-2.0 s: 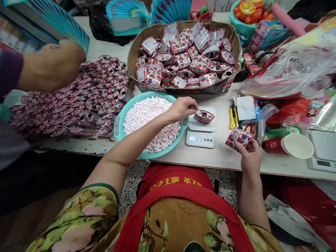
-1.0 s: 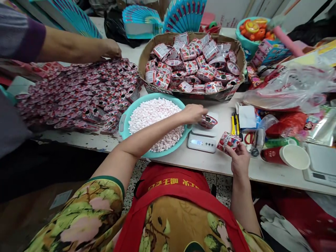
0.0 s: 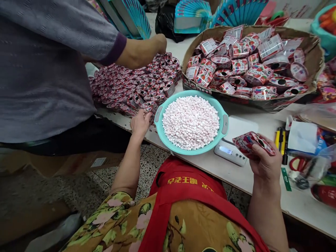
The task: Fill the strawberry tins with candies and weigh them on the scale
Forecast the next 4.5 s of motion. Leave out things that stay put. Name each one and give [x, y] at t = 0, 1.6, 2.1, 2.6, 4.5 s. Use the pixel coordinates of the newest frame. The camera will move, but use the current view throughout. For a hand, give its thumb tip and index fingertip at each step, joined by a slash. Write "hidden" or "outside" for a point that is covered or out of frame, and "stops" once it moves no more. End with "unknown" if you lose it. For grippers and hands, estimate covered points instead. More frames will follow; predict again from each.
strawberry candy tin: [253, 145] hidden [207, 117] [209, 119] [244, 129]
left hand: [152, 113]/[150, 113] [205, 84]/[200, 91] [214, 82]/[208, 88] [215, 82]/[212, 91] [181, 89]/[187, 102]

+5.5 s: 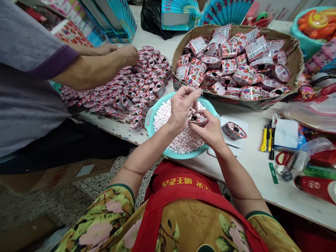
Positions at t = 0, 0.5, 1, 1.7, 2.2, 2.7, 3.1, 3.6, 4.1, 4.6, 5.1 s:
strawberry candy tin: [198, 120] [200, 120] [198, 120] [214, 124] [199, 123] [202, 125] [202, 124] [202, 124] [268, 150] [268, 170] [264, 167]
left hand: [201, 86]/[194, 94] [205, 87]/[199, 94] [195, 82]/[198, 88] [189, 99]/[185, 109] [201, 83]/[199, 100] [212, 84]/[203, 101] [218, 89]/[204, 102] [213, 84]/[203, 98] [204, 112]/[200, 114] [234, 129]/[233, 131] [232, 129]/[236, 130]
right hand: [189, 123]/[192, 115] [191, 123]/[194, 115] [189, 124]/[194, 114] [206, 127]/[212, 117] [191, 125]/[193, 116] [192, 127]/[196, 116] [194, 126]/[196, 118] [194, 126]/[196, 116] [260, 151]/[273, 143] [265, 169]/[273, 164] [260, 165]/[266, 161]

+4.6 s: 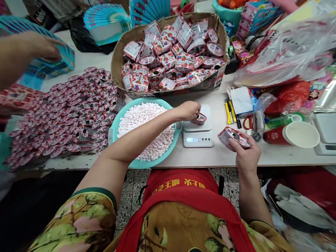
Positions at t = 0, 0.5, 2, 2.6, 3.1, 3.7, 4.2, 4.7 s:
strawberry candy tin: [198, 118] [198, 118] [198, 118] [198, 118] [198, 118] [196, 109] [91, 164] [74, 147]
strawberry candy tin: [234, 139] [231, 138] [228, 136] [230, 142] [228, 143] [225, 136] [199, 112] [198, 113]
left hand: [194, 115]/[196, 116] [193, 115]/[198, 114] [195, 110]/[194, 112] [182, 110]/[184, 110] [187, 112]/[188, 115] [189, 110]/[191, 108] [90, 163]/[89, 165] [101, 148]/[99, 151]
right hand: [229, 139]/[236, 132] [226, 137]/[233, 130] [222, 136]/[229, 129] [224, 141]/[232, 134] [223, 143]/[231, 135] [220, 136]/[228, 129] [193, 116]/[200, 107] [192, 85]/[198, 74]

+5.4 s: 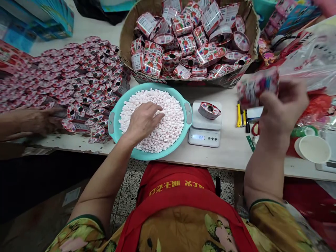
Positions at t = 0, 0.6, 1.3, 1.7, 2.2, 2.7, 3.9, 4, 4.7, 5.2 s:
strawberry candy tin: [257, 87] [238, 152] [237, 150] [236, 150] stops
left hand: [161, 114]/[161, 112] [153, 108]/[150, 108] [211, 106]/[216, 107] [207, 103]/[210, 102] [208, 110]/[213, 100] [164, 115]/[166, 112] [209, 108]/[213, 110] [209, 107]/[214, 109] [215, 115]/[217, 111] [189, 102]/[189, 105]
right hand: [257, 95]/[271, 85] [235, 149]/[245, 149] [233, 149]/[243, 149] [230, 149]/[242, 148] [229, 150]/[243, 147] [232, 149]/[240, 146] stops

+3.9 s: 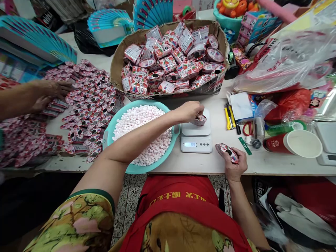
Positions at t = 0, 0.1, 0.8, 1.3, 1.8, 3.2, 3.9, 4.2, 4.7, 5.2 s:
strawberry candy tin: [198, 120] [198, 120] [198, 120] [198, 120] [198, 120] [97, 152] hidden hidden hidden hidden
strawberry candy tin: [227, 153] [227, 153] [226, 152] [226, 152] [226, 153] [226, 150] [209, 144] [189, 146] [171, 143] [152, 137]
left hand: [194, 115]/[199, 116] [194, 115]/[199, 116] [201, 121]/[203, 117] [172, 112]/[173, 116] [178, 115]/[182, 111] [109, 156]/[102, 149] [167, 144]/[166, 128] [163, 134]/[162, 131] [145, 121]/[146, 128] unknown
right hand: [225, 152]/[231, 150] [224, 153]/[231, 150] [224, 152]/[231, 149] [224, 152]/[230, 149] [224, 152]/[231, 149] [222, 151]/[231, 147] [202, 145]/[213, 137] [180, 148]/[190, 138] [160, 150]/[168, 136] [143, 143]/[145, 133]

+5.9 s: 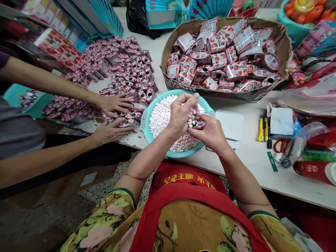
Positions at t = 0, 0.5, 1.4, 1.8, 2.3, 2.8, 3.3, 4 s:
strawberry candy tin: [198, 125] [203, 124] [207, 128] [206, 129] [212, 129] [233, 126] stops
handful of pale pink candies: [193, 115] [198, 117] [200, 123] hidden hidden hidden hidden hidden
left hand: [199, 89]/[192, 103] [211, 93]/[201, 102] [218, 94]/[213, 103] [227, 101]/[220, 108] [208, 92]/[210, 98] [201, 123]/[194, 117] [197, 122]/[192, 120] [197, 118]/[196, 119]
right hand: [188, 127]/[192, 123] [192, 128]/[196, 124] [194, 131]/[201, 128] [196, 133]/[206, 132] [203, 132]/[209, 125] [228, 127]/[235, 121] [254, 133]/[258, 130] [252, 140]/[253, 138]

